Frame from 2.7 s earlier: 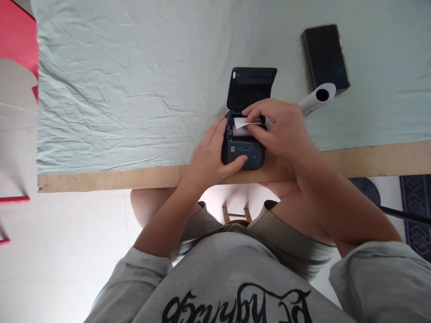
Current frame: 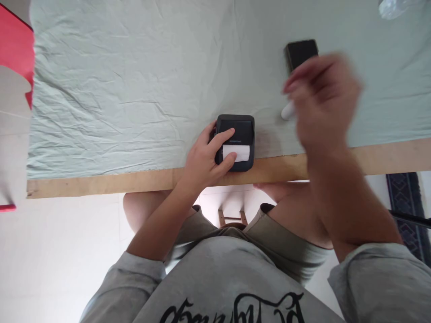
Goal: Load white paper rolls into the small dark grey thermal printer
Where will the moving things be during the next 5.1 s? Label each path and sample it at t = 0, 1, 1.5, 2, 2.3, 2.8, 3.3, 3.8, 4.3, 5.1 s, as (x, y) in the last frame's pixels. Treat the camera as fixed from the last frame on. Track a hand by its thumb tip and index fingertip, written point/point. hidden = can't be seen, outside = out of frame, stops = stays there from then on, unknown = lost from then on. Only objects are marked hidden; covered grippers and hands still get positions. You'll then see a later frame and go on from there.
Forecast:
white paper roll with narrow core: (236, 153) (236, 151) (237, 151) (236, 151) (234, 150) (234, 150) (234, 150) (234, 150) (234, 142) (271, 131)
black smartphone: (302, 54) (302, 63) (302, 64) (307, 69) stops
left hand: (234, 154)/(232, 130) (233, 155)/(231, 130) (233, 155)/(232, 129) (234, 156)/(230, 127) (235, 162)/(220, 123) (235, 175)/(219, 132) (234, 173)/(217, 131) (224, 158)/(218, 134) stops
right hand: (293, 82)/(288, 79) (288, 81)/(312, 46) (289, 75)/(313, 44) (303, 63)/(296, 52) (245, 134)/(243, 116) (246, 134)/(244, 112) (242, 145)/(247, 115) (249, 118)/(253, 117) (242, 137)/(232, 126) (261, 138)/(266, 127)

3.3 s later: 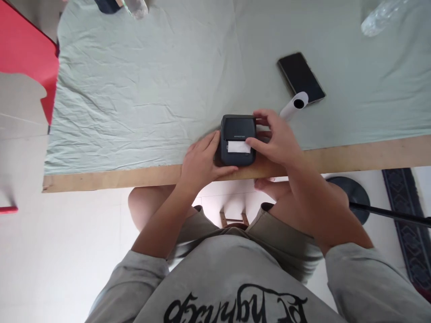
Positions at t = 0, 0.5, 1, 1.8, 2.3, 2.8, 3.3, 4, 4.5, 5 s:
white paper roll with narrow core: (238, 147) (238, 147) (237, 139) (270, 129) stops
white paper roll with wide black core: (295, 106) (295, 106) (295, 106) (295, 106) (295, 106) (296, 109) (288, 118) (284, 115) (281, 118) (241, 125)
left hand: (238, 168)/(222, 130) (229, 154)/(223, 132) stops
right hand: (245, 141)/(250, 115) (251, 117)/(255, 116) (245, 135)/(236, 125) (262, 136)/(266, 126) (308, 119)/(307, 113) (285, 116)/(296, 92) (278, 126)/(292, 103) (276, 124)/(281, 109) (273, 124)/(279, 112) (239, 129)/(238, 129)

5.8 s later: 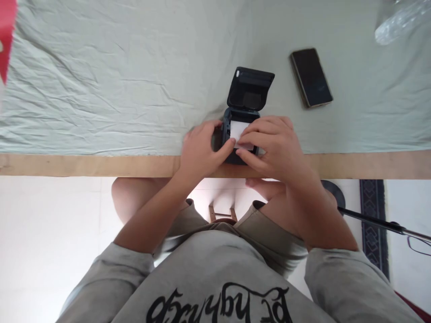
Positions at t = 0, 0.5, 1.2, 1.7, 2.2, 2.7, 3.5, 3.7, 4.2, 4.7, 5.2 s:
white paper roll with wide black core: (240, 133) (243, 137) (242, 145) stops
left hand: (231, 138)/(224, 127) (231, 147)/(223, 127) (232, 148)/(224, 121) (237, 154)/(236, 128) (241, 166)/(228, 119) (239, 167)/(225, 123) (241, 166)/(228, 122) (240, 168)/(229, 124) (239, 167)/(229, 129) (242, 171)/(226, 119) (239, 169)/(222, 123)
right hand: (238, 147)/(239, 150) (266, 105)/(267, 65) (250, 123)/(246, 111) (249, 125)/(244, 113) (248, 124)/(243, 112) (244, 162)/(246, 113) (240, 162)/(238, 109) (242, 164)/(239, 109) (242, 162)/(241, 112) (241, 163)/(242, 112) (254, 131)/(249, 112)

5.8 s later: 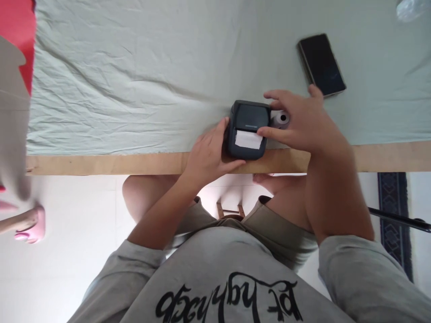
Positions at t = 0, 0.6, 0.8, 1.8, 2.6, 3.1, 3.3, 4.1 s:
white paper roll with wide black core: (249, 140) (249, 140) (249, 140) (249, 128) (341, 94) (313, 109) (314, 112) (314, 94)
left hand: (246, 164)/(228, 118) (213, 136)/(213, 123) (211, 135)/(210, 123) (204, 124)/(206, 145) (211, 127)/(208, 126) (221, 132)/(214, 109) (221, 135)/(215, 113) (235, 130)/(230, 102)
right hand: (258, 127)/(259, 100) (291, 88)/(279, 92) (281, 96)/(270, 97) (253, 122)/(244, 114) (327, 95)/(333, 92) (291, 116)/(300, 109) (291, 119)/(301, 111) (317, 110)/(323, 91)

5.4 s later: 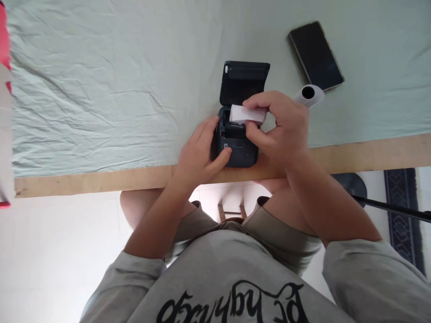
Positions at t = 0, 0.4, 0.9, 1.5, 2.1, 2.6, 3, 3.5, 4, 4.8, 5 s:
white paper roll with narrow core: (247, 114) (240, 118) (235, 129) (239, 138) (239, 148) stops
left hand: (229, 150)/(223, 118) (229, 149)/(222, 119) (228, 146)/(220, 111) (236, 152)/(218, 109) (236, 155)/(215, 103) (234, 151)/(226, 111) (236, 153)/(234, 127) (241, 162)/(226, 116) (244, 172)/(235, 123) (206, 126)/(196, 127) (200, 121)/(200, 135)
right hand: (251, 125)/(241, 111) (243, 123)/(237, 120) (242, 134)/(241, 139) (263, 113)/(260, 109) (289, 91)/(283, 79) (244, 128)/(247, 110) (241, 132)/(244, 108) (248, 122)/(242, 106) (240, 135)/(241, 108) stops

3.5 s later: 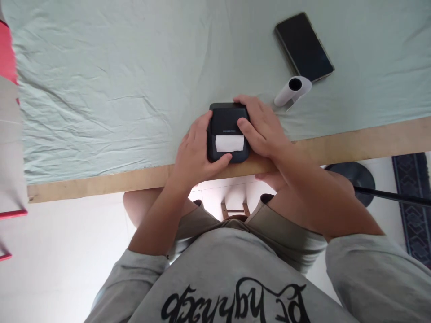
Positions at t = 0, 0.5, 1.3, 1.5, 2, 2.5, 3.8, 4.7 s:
left hand: (233, 158)/(215, 114) (237, 168)/(225, 121) (195, 125)/(186, 127) (187, 120)/(191, 135) (216, 158)/(210, 134) (235, 168)/(209, 120) (230, 167)/(207, 124) (227, 161)/(211, 126)
right hand: (236, 118)/(230, 103) (231, 132)/(230, 105) (233, 129)/(229, 106) (233, 130)/(228, 106) (233, 129)/(231, 104) (241, 170)/(229, 102) (243, 143)/(234, 95) (243, 86)/(248, 84)

